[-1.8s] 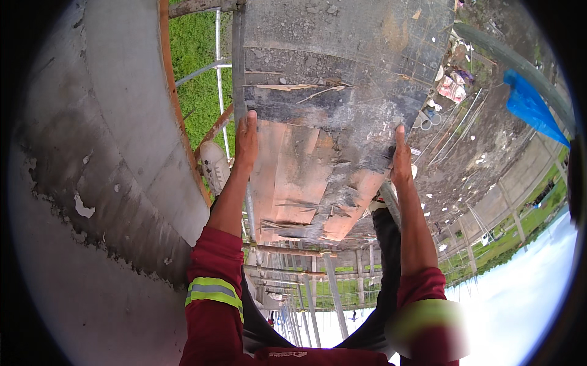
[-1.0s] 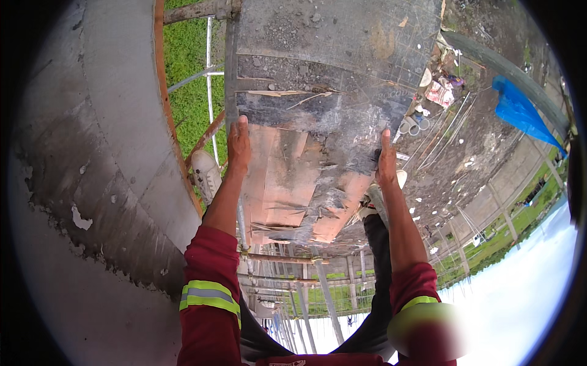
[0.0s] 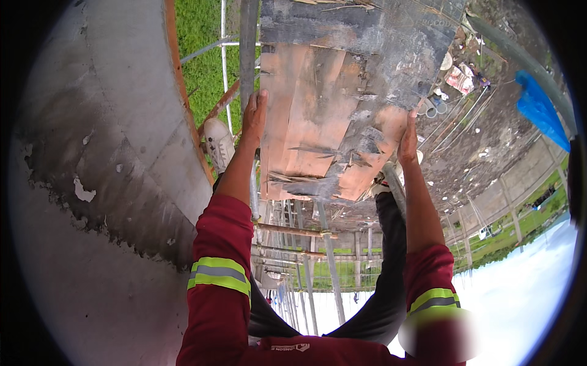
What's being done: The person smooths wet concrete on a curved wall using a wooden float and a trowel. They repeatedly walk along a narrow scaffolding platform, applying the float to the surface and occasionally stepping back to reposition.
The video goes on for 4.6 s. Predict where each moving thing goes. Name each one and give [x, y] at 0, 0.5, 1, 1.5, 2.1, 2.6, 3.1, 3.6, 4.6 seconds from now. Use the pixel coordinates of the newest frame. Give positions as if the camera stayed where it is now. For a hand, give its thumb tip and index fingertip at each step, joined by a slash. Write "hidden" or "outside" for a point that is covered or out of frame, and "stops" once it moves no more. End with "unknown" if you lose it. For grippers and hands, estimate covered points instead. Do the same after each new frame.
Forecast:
long worn plywood plank: [339, 78] [333, 101] [339, 102] [345, 83] hidden hidden hidden hidden hidden
left hand: [266, 90]/[261, 92] [263, 93]/[259, 93] [263, 82]/[256, 83] [271, 83]/[250, 83] unknown
right hand: [414, 108]/[403, 104] [413, 109]/[398, 103] [412, 183]/[424, 167] [408, 316]/[414, 315] [399, 269]/[409, 262] unknown

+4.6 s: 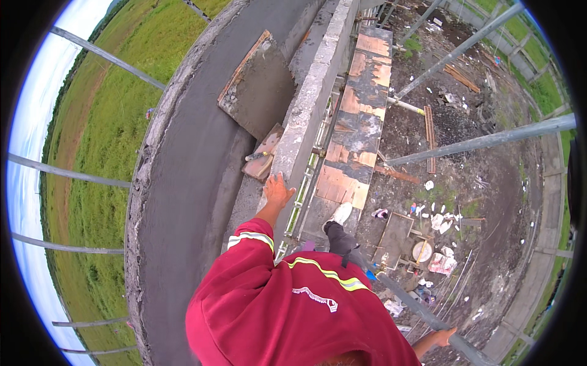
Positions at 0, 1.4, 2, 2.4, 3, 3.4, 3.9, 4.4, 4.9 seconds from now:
square mortar-covered board: [260, 90] [260, 90] [260, 90] [260, 90] [260, 90] [265, 90] [281, 67] [296, 47] [291, 49]
wooden float and trowel: [263, 156] [271, 162] [261, 157] [248, 136] [357, 103] [412, 158] [412, 167] [418, 134] [425, 104]
left hand: [292, 190]/[278, 173] [273, 185]/[266, 177] [264, 177]/[256, 173] [254, 162]/[244, 157] [273, 74]/[263, 66] [253, 77]/[241, 72] [274, 48]/[268, 50] [294, 27]/[288, 28] [285, 31]/[277, 32]
right hand: [457, 326]/[451, 335] [414, 190]/[417, 194] [351, 161]/[353, 161] [285, 148]/[283, 156] [356, 112]/[354, 112] [412, 169]/[417, 173] [410, 178]/[416, 186] [419, 144]/[422, 150] [424, 108]/[428, 115]

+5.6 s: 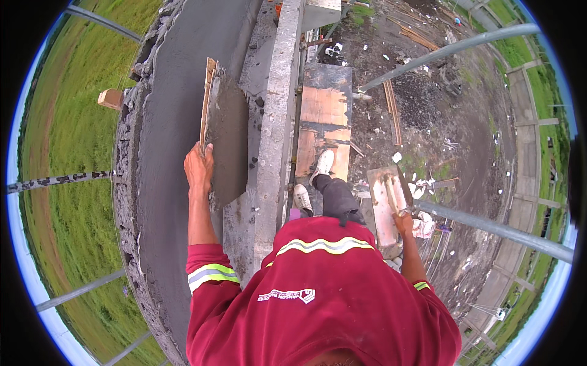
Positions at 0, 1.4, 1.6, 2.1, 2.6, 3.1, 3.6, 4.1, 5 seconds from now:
square mortar-covered board: [227, 133] [248, 16] outside outside stops
wooden float and trowel: [390, 201] [398, 71] [381, 40] outside outside outside stops
left hand: [208, 145]/[203, 147] outside outside [273, 0]/[269, 3] [302, 44]/[291, 36] [301, 45]/[286, 34] [287, 69]/[271, 53] [285, 65]/[269, 50] [273, 166]/[249, 149]
right hand: [392, 214]/[397, 216] [398, 77]/[399, 84] [381, 41]/[381, 45] outside outside [309, 23]/[306, 29] [455, 211]/[448, 220] [501, 252]/[495, 270] [506, 241]/[502, 241]

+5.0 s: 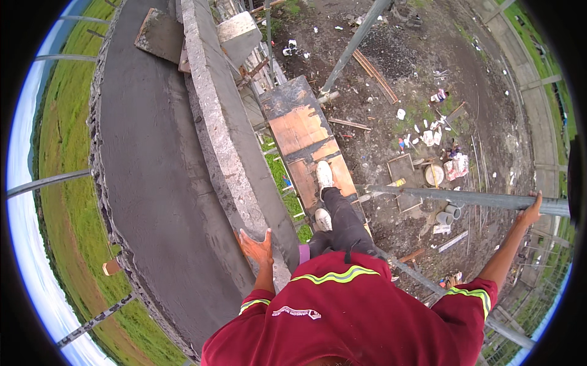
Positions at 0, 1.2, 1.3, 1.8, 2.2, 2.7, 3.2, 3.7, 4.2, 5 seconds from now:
left hand: [270, 232]/[240, 230] [275, 240]/[248, 240] [275, 239]/[248, 240] [276, 240]/[249, 239] [277, 241]/[250, 240] [278, 243]/[252, 243] [279, 248]/[253, 248] [279, 250]/[252, 249] [276, 250]/[250, 249] [292, 232]/[273, 226]

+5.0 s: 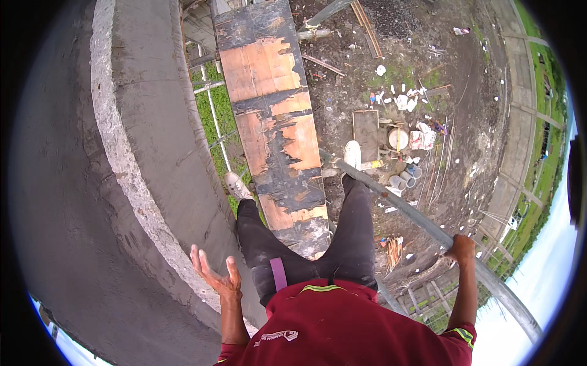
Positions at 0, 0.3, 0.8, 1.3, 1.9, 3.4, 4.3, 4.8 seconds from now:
left hand: [227, 258]/[199, 251] [251, 172]/[248, 172] [248, 170]/[247, 173] [256, 180]/[254, 185] [248, 160]/[248, 169] [235, 131]/[235, 131] [258, 181]/[252, 184] [255, 177]/[249, 183]
right hand: [446, 256]/[454, 245] [426, 240]/[439, 227] [329, 148]/[334, 151] [325, 154]/[324, 158] [322, 131]/[325, 136] [315, 92]/[316, 103] [317, 158]/[322, 160] [320, 154]/[320, 154]

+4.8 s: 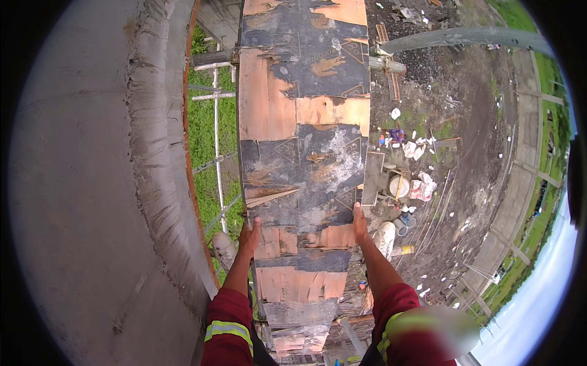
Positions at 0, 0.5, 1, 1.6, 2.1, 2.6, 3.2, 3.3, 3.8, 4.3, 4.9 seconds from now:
long worn plywood plank: [303, 165] [302, 172] [306, 184] [300, 170] [294, 163] [292, 164] [292, 163] [291, 164] [295, 162] [302, 174] [303, 185]
left hand: [258, 218]/[247, 222] [257, 224]/[246, 226] [259, 217]/[247, 221] [256, 221]/[250, 221] [250, 219]/[245, 221] [247, 220]/[243, 222] [245, 216]/[240, 220] [242, 214]/[236, 217] [233, 212]/[232, 210] [242, 191]/[241, 192] [249, 221]/[247, 219]
right hand: [356, 204]/[352, 202] [359, 204]/[349, 207] [363, 202]/[357, 205] [357, 203]/[351, 202] [352, 205]/[346, 206] [351, 207]/[345, 209] [349, 203]/[348, 205] [348, 202]/[344, 207] [361, 201]/[350, 209] [368, 174]/[355, 174] [363, 203]/[352, 206]

